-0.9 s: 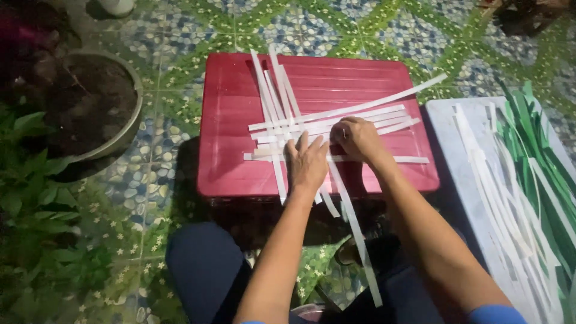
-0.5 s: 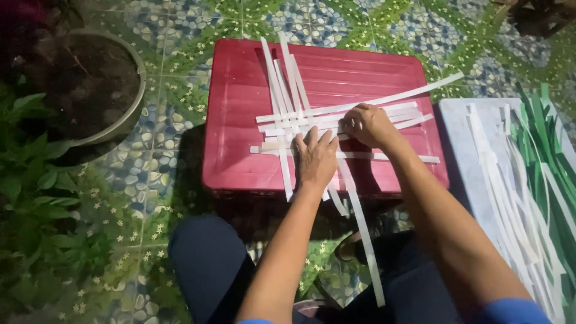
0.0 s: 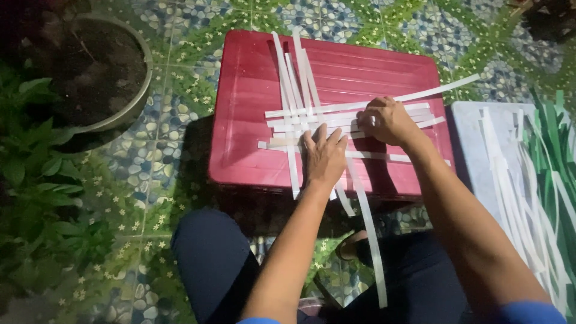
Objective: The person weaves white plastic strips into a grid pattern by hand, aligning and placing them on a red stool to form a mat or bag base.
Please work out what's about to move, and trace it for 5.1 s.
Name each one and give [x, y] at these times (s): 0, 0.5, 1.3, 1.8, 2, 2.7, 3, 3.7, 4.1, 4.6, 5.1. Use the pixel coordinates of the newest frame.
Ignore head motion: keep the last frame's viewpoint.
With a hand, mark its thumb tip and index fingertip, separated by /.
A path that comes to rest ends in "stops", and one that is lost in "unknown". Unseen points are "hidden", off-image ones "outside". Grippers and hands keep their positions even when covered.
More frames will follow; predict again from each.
left hand: [339, 145]/[346, 140] [340, 146]/[346, 140] [340, 146]/[343, 147] [338, 145]/[344, 141] [339, 144]/[345, 141] [340, 143]/[345, 139] [338, 149]/[345, 139] [335, 140]/[333, 122] [340, 141]/[328, 120] stops
right hand: [361, 128]/[361, 121] [359, 128]/[355, 126] [358, 133]/[357, 125] [359, 136]/[355, 126] [395, 125]/[396, 116] [414, 118]/[429, 108] [417, 109]/[432, 99] [425, 99]/[442, 89] [417, 109]/[437, 109] [397, 133]/[403, 125] [357, 218]/[358, 215]

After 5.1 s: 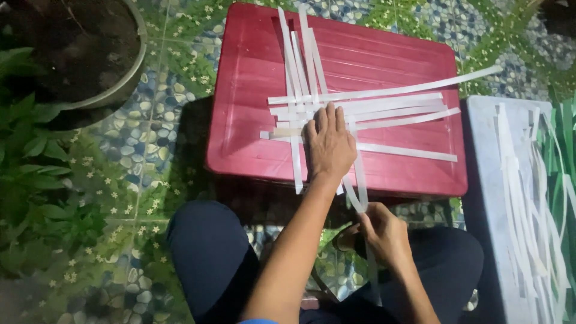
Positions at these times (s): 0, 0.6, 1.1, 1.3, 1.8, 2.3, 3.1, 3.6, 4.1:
long white plastic strip: [365, 216] [375, 206] [383, 199] [385, 199] [381, 190] [368, 204] [360, 194] stops
right hand: [362, 215]/[364, 211] [372, 215]/[374, 200] [382, 217]/[381, 195] [386, 220]/[387, 194] [380, 204]/[380, 184] [359, 196]/[358, 184] [417, 104]/[436, 97] [416, 96]/[432, 100] [429, 85]/[439, 83]

